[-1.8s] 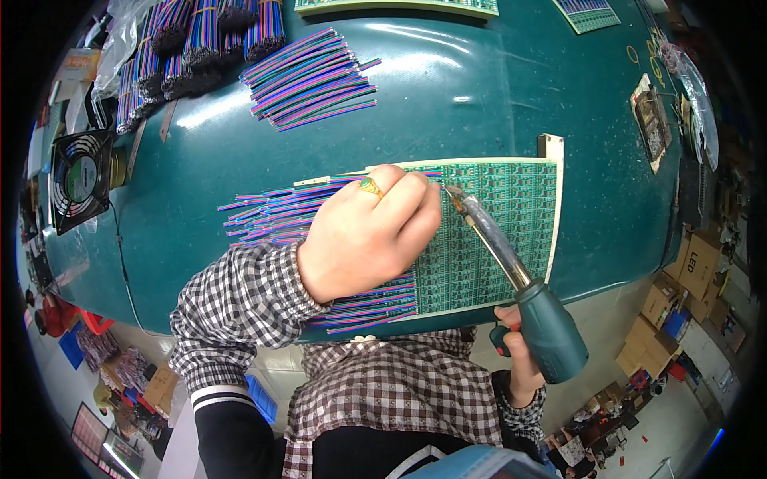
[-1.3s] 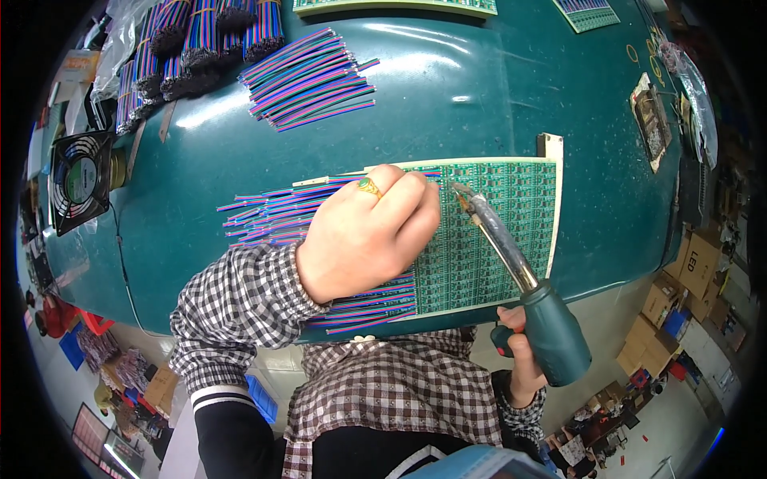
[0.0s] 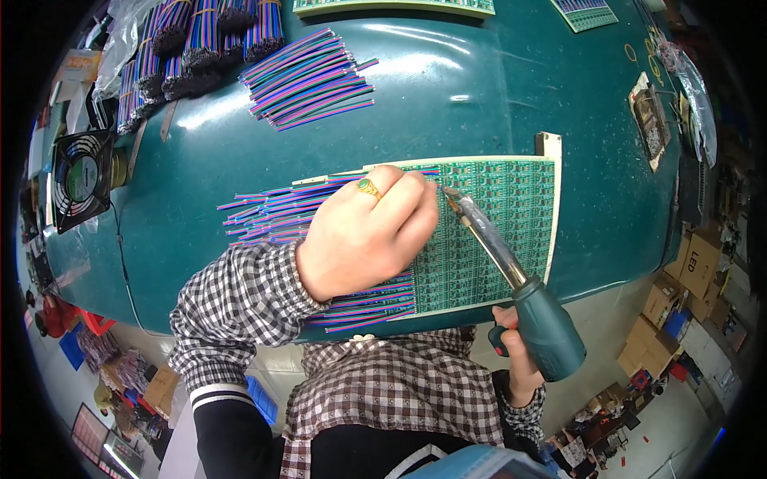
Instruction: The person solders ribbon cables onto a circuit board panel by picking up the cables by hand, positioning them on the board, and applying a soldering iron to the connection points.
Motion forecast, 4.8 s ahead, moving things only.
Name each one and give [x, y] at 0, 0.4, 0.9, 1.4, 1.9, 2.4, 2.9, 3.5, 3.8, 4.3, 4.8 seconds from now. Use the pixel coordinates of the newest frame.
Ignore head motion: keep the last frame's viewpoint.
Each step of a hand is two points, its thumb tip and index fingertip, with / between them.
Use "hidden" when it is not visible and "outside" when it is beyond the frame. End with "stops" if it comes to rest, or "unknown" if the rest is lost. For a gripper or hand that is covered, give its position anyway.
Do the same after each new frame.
green soldering gun: [536, 303] [544, 305] [562, 305] [577, 300] [575, 302] [575, 309] [564, 313] [545, 310] [538, 306] [535, 306] [542, 308]
short multicolored ribbon cable: hidden hidden hidden [340, 103] [356, 108] [432, 191] stops
right hand: [481, 338]/[511, 303] [484, 344]/[516, 305] [532, 342]/[524, 302] [556, 335]/[549, 279] [554, 334]/[548, 284] [553, 341]/[549, 289] [538, 345]/[538, 297] [490, 347]/[522, 303] [480, 342]/[512, 305] stops

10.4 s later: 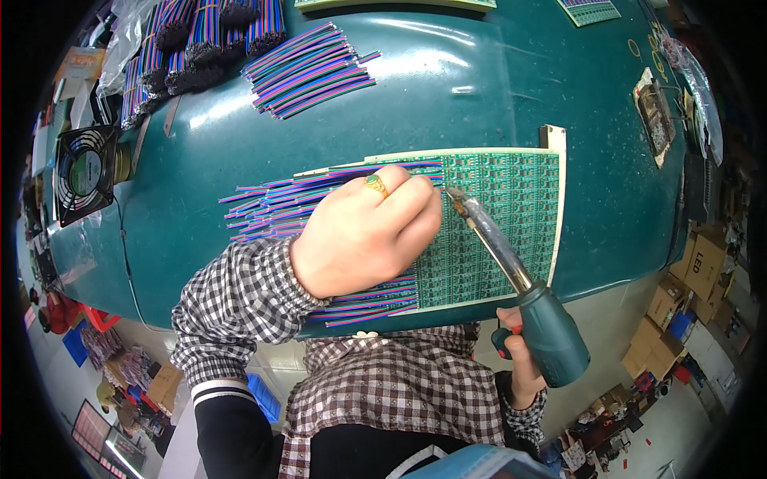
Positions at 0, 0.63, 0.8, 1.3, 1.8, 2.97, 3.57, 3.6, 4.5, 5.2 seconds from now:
green soldering gun: [541, 308] [539, 307] [546, 310] [547, 311] [546, 309] [546, 310] [588, 302] stops
short multicolored ribbon cable: hidden hidden hidden hidden hidden hidden hidden hidden [388, 97] [413, 146]
right hand: [482, 343]/[515, 306] [484, 342]/[514, 306] [485, 345]/[519, 307] [492, 344]/[525, 303] [488, 347]/[522, 306] [486, 348]/[521, 307] [566, 334]/[558, 283] [568, 331]/[560, 281] stops

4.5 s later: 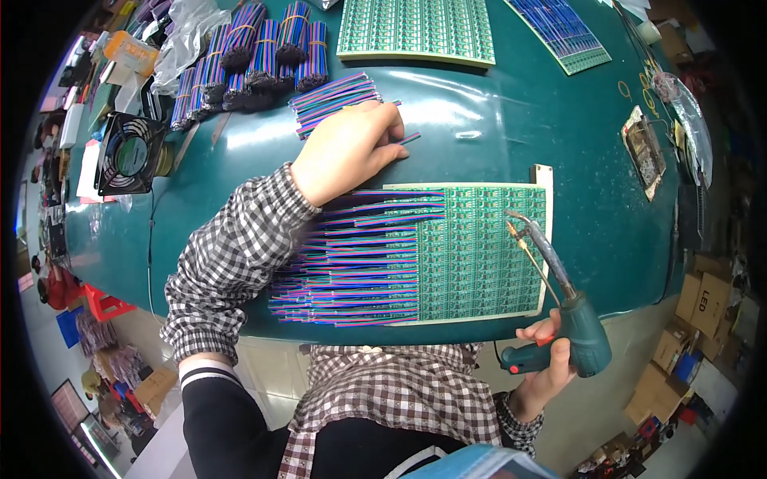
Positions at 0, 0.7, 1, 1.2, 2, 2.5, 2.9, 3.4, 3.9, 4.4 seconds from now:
green soldering gun: [579, 319] [577, 320] [573, 323] [573, 322] [565, 335] [558, 336] [547, 337] [540, 336] [533, 335] [532, 334]
short multicolored ribbon cable: [406, 140] [423, 178] [427, 192] [427, 195] [442, 225] stops
left hand: [397, 151]/[389, 139] [412, 184]/[417, 176] [418, 199]/[422, 191] [414, 206]/[418, 196] [415, 258]/[441, 227] [410, 260]/[438, 226] [409, 262]/[436, 228] [410, 260]/[436, 231] [418, 259]/[437, 230] [411, 259]/[437, 230]
right hand: [562, 343]/[554, 306] [559, 346]/[551, 309] [556, 350]/[549, 311] [555, 349]/[551, 310] [545, 361]/[545, 318] [535, 364]/[538, 321] [516, 366]/[523, 326] [488, 367]/[523, 331] [480, 364]/[512, 333] [480, 364]/[512, 333]

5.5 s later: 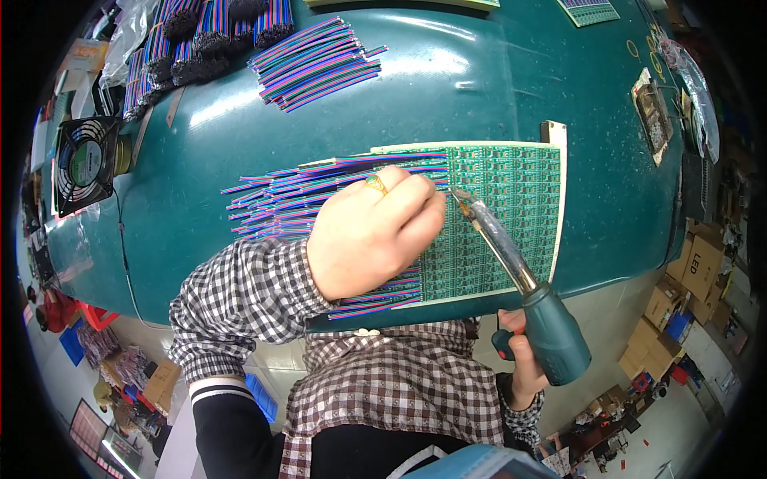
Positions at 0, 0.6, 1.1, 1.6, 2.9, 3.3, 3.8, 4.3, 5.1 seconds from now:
green soldering gun: [544, 308] [543, 307] [546, 309] [547, 311] [548, 312] [546, 311] [542, 310] [547, 313] [571, 307]
right hand: [490, 343]/[521, 304] [487, 343]/[520, 305] [489, 344]/[520, 308] [492, 348]/[528, 306] [491, 346]/[529, 305] [493, 347]/[526, 305] [489, 345]/[521, 308] [491, 344]/[520, 310] [546, 335]/[541, 289]

